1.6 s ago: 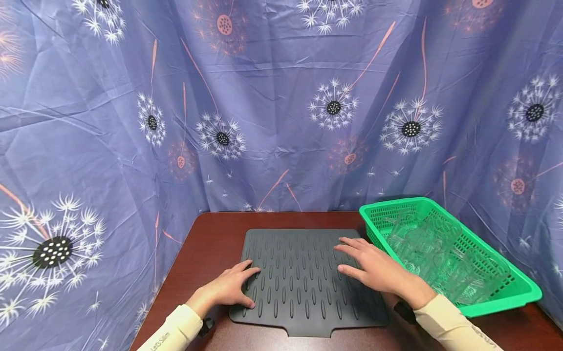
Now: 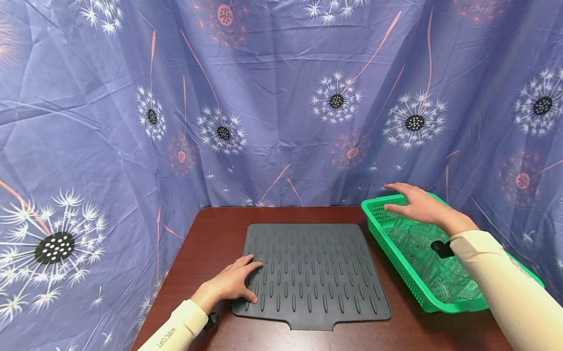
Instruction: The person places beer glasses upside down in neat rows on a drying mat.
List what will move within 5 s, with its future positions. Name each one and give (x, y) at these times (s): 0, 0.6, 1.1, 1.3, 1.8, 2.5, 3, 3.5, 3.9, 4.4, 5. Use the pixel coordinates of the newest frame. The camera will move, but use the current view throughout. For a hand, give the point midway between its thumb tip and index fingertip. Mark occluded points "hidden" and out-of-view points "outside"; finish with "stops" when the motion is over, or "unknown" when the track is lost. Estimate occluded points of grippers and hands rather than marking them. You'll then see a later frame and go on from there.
clear glass beer mug: (400, 222) (400, 222) (400, 222) (400, 222) (401, 219) (399, 218) (401, 215) (404, 212) (400, 206) (390, 208) (368, 213)
right hand: (390, 197) (399, 200) (401, 209) (403, 214) (407, 216) (407, 214) (408, 205) (409, 196) (408, 189) (398, 194) (380, 202)

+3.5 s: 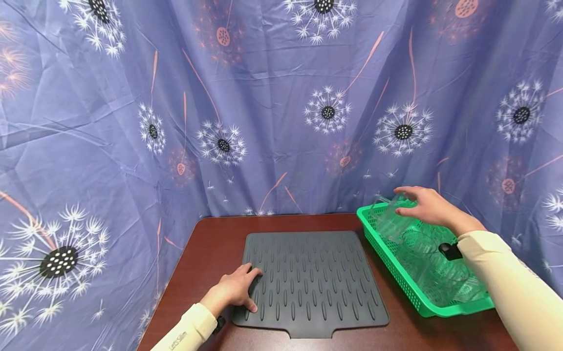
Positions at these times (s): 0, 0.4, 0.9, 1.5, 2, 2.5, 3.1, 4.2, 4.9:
clear glass beer mug: (392, 216) (388, 211) (378, 213) (359, 220) (344, 227) (340, 231) (335, 231) (319, 241) (314, 247)
right hand: (399, 201) (397, 195) (388, 199) (370, 208) (358, 213) (357, 215) (354, 217) (344, 227) (339, 233)

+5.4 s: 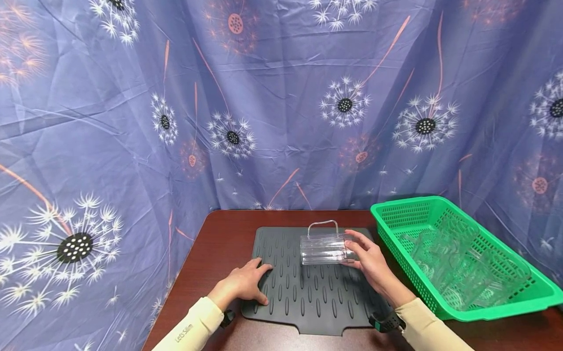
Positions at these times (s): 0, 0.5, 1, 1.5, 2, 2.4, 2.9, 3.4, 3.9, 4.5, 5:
clear glass beer mug: (325, 249) (320, 251) (314, 254) (308, 256) (304, 255) (302, 254) (300, 251) (299, 250) (292, 242) (281, 235) (278, 233)
left hand: (275, 285) (279, 279) (291, 265) (296, 251) (298, 248) (296, 247) (293, 241) (293, 238) (285, 233) (278, 226) (277, 224)
right hand: (351, 236) (345, 240) (339, 242) (333, 244) (330, 245) (328, 244) (326, 242) (327, 243) (333, 246) (341, 247) (352, 244)

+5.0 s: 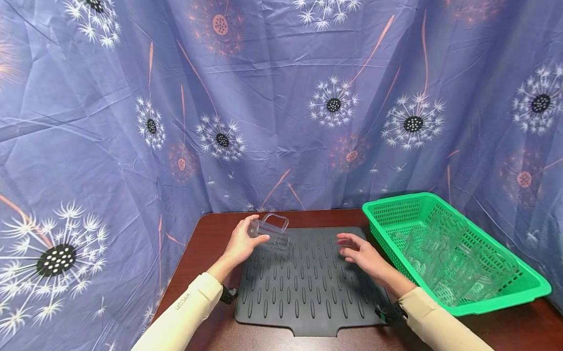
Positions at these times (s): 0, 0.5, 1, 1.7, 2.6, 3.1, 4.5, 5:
left hand: (269, 226) (265, 222) (263, 219) (266, 218) (273, 219) (275, 216) (278, 215) (272, 216)
right hand: (344, 244) (351, 238) (358, 232) (373, 226) (402, 231) (405, 238) (411, 243) (412, 243)

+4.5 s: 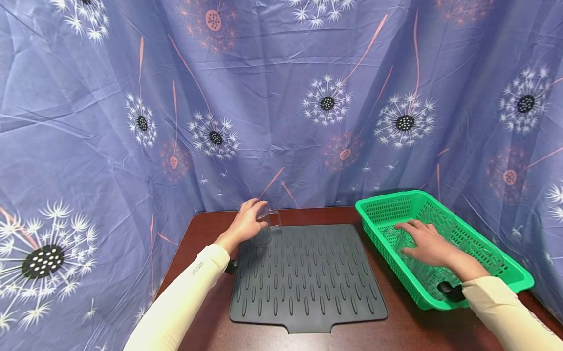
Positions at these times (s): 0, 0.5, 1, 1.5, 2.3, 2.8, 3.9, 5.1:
clear glass beer mug: (403, 240) (404, 241) (405, 241) (407, 242) (405, 239) (408, 235) (402, 222) (382, 231)
left hand: (272, 213) (267, 214) (263, 219) (264, 229) (270, 263) (272, 282) (271, 287) unknown
right hand: (403, 240) (404, 240) (404, 238) (406, 236) (411, 226) (416, 220) (421, 202) (404, 215)

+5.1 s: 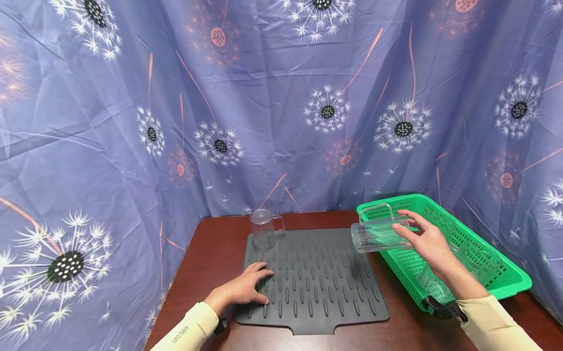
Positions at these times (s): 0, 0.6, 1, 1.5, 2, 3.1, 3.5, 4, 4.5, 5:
clear glass beer mug: (380, 234) (357, 241) (346, 246) (340, 252) (334, 251) (319, 259) (316, 262) (315, 262) (310, 260) (307, 257)
right hand: (403, 219) (378, 225) (367, 231) (360, 235) (353, 234) (338, 244) (335, 247) (335, 248) (329, 246) (329, 245)

